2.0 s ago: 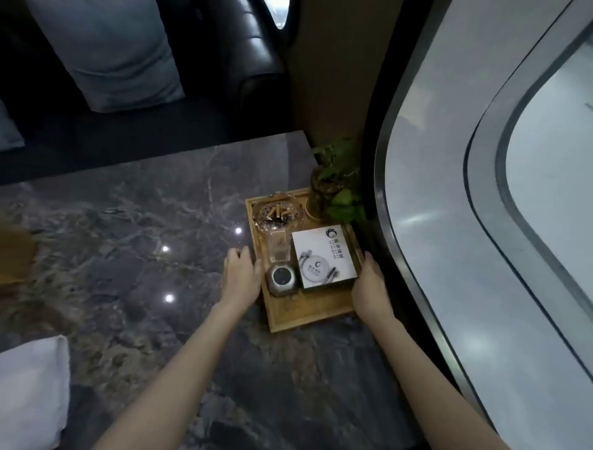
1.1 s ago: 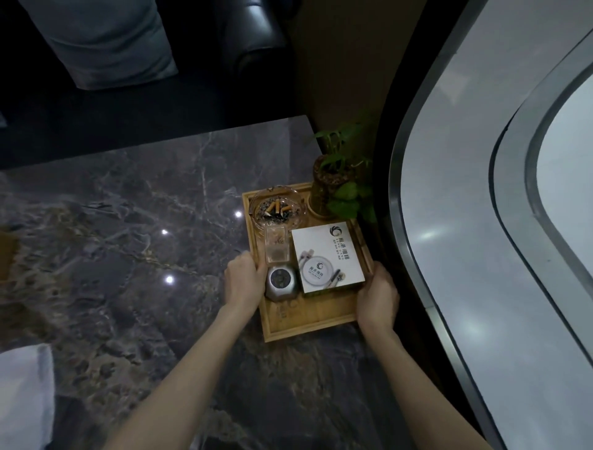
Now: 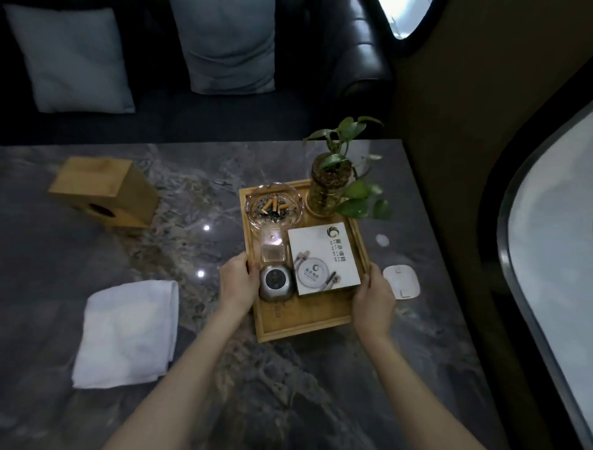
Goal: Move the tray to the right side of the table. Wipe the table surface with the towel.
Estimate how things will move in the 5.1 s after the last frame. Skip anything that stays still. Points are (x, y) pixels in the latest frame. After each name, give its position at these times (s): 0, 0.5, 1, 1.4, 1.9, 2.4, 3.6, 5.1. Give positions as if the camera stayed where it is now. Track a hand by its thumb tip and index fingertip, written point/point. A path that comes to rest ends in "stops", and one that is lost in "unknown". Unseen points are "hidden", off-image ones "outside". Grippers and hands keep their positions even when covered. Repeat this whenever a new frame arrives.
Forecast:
wooden tray with plant, ashtray and small items: (302, 258) (255, 282) stops
white folded towel: (128, 334) (128, 334) (128, 334) (128, 334) (128, 334) (128, 334) (143, 314) (381, 300)
left hand: (254, 260)/(256, 271) (205, 281)/(206, 290) (201, 285)/(201, 298) (196, 282)/(196, 290) (186, 303)/(190, 306) (105, 341)/(90, 324) (90, 328)/(93, 320) (410, 318)/(398, 286)
right hand: (368, 278)/(365, 268) (316, 302)/(320, 292) (309, 311)/(315, 297) (307, 313)/(310, 302) (285, 309)/(290, 318) (142, 308)/(146, 300) (146, 305)/(151, 294) (411, 304)/(411, 297)

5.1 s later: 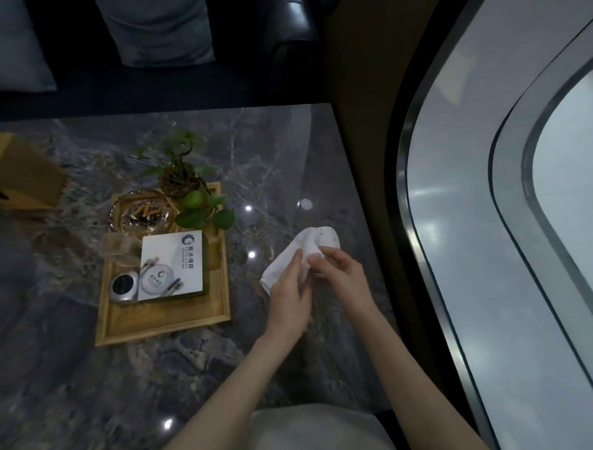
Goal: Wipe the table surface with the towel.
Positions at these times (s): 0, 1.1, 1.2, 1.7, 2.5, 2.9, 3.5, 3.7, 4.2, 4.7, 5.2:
white folded towel: (292, 260) (345, 170) (337, 162) (310, 203) (301, 188) (283, 212) (322, 182) (300, 193) (280, 239) (302, 264) (261, 268)
left hand: (313, 273)/(304, 244) (263, 244)/(254, 217) (263, 243)/(254, 219) (270, 256)/(263, 238) (268, 246)/(257, 219) (271, 246)/(260, 219) (270, 246)/(258, 222) (271, 245)/(258, 222) (261, 245)/(263, 235) (246, 237)/(260, 237) (217, 253)/(235, 256)
right hand: (309, 258)/(309, 251) (347, 159)/(344, 167) (328, 169)/(324, 179) (282, 213)/(293, 189) (265, 212)/(282, 176) (261, 245)/(255, 212) (287, 188)/(302, 167) (268, 207)/(275, 183) (263, 272)/(251, 250) (300, 242)/(292, 255) (307, 205)/(263, 218)

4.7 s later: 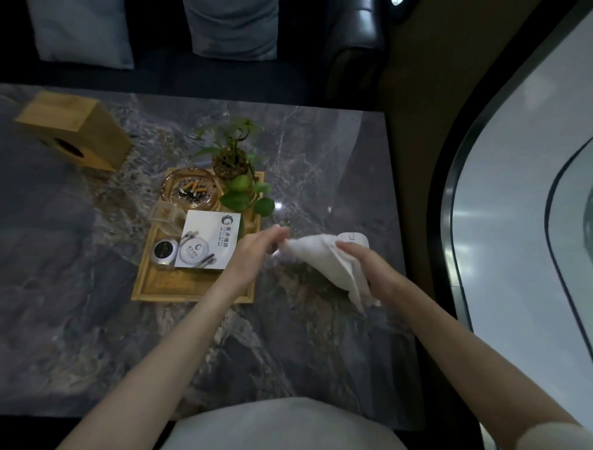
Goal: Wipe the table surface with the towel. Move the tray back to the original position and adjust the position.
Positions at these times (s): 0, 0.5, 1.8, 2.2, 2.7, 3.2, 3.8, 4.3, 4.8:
white folded towel: (332, 263) (298, 255) (83, 239) (105, 248) (98, 248) stops
left hand: (284, 226)/(296, 229) (256, 235)/(273, 241) (25, 220)/(37, 200) (45, 235)/(53, 229) (47, 260)/(54, 242) (99, 221)/(105, 234) (160, 227)/(147, 237) (158, 226)/(148, 232) (156, 221)/(153, 235)
right hand: (334, 241)/(323, 253) (349, 205)/(304, 211) (83, 215)/(92, 205) (110, 232)/(127, 224) (114, 259)/(116, 229) (146, 220)/(151, 227) (249, 249)/(259, 252) (252, 246)/(258, 255) (252, 242)/(255, 255)

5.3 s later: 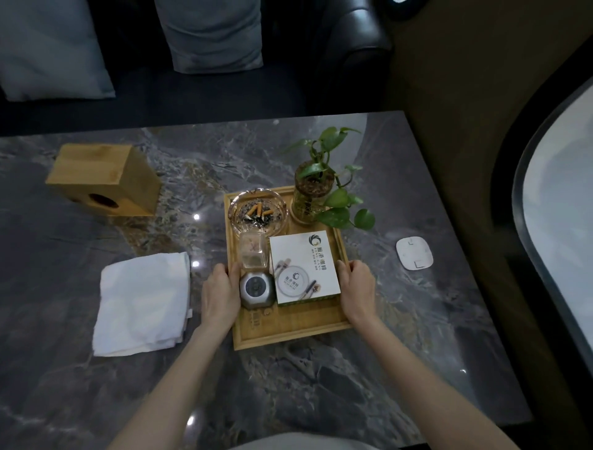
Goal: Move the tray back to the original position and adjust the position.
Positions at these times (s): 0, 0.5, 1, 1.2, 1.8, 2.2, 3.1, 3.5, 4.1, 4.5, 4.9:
wooden tray with plant, ashtray and small items: (287, 265) (358, 248) (394, 245) (396, 246) (391, 250) (387, 250) (400, 243) (401, 233) (400, 226) stops
left hand: (234, 260)/(233, 275) (316, 240)/(311, 256) (359, 234)/(357, 248) (364, 234)/(363, 248) (363, 236)/(355, 252) (362, 238)/(351, 251) (414, 310)/(368, 274) (420, 296)/(373, 262) (407, 284)/(378, 252) stops
right hand: (342, 260)/(342, 272) (422, 241)/(419, 251) (461, 244)/(457, 254) (464, 243)/(458, 255) (462, 245)/(455, 253) (455, 249)/(449, 255) (455, 316)/(468, 285) (459, 303)/(472, 273) (459, 294)/(475, 265) (454, 290)/(474, 262) (451, 287)/(475, 261)

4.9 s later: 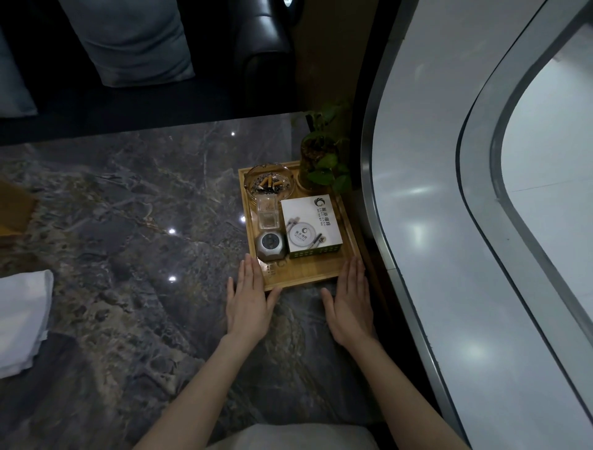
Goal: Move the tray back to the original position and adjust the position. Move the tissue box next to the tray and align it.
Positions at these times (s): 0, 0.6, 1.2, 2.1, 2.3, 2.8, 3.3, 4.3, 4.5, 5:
wooden tissue box: (15, 210) (15, 210) (15, 210) (15, 210) (15, 210) (20, 206) (30, 204) (248, 272) (278, 290) (298, 311)
left hand: (278, 283)/(251, 254) (277, 272)/(251, 244) (267, 261)/(251, 237) outside outside outside outside (192, 312)/(180, 296) (234, 328)/(221, 314) (266, 349)/(251, 329)
right hand: (324, 285)/(349, 256) (323, 275)/(345, 246) (311, 268)/(322, 249) outside/(0, 174) outside outside outside (221, 338)/(254, 251) (260, 360)/(295, 279) (294, 385)/(327, 308)

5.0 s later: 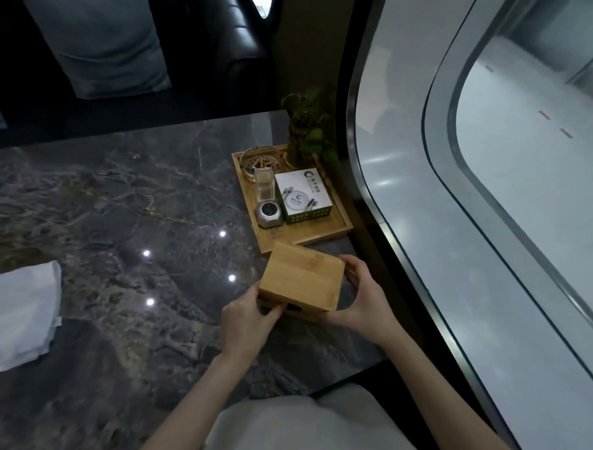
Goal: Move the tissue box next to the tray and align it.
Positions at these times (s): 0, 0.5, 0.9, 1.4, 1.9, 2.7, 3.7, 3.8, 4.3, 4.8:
wooden tissue box: (302, 280) (302, 280) (306, 284) (309, 287) (309, 280) (310, 276) (323, 261) (324, 260) (332, 254) (338, 253)
left hand: (284, 301)/(267, 287) (285, 316)/(271, 241) (289, 302)/(285, 247) (298, 276)/(296, 265) (298, 268)/(294, 277) (299, 288)/(286, 254) (317, 280)/(305, 246) (319, 278)/(308, 245) (329, 269)/(316, 238) (336, 267)/(322, 238)
right hand: (316, 318)/(334, 257) (317, 323)/(334, 258) (331, 308)/(333, 257) (336, 266)/(329, 260) (335, 252)/(326, 259) (326, 288)/(331, 257) (335, 273)/(343, 245) (337, 270)/(344, 242) (344, 262)/(352, 237) (346, 258)/(359, 232)

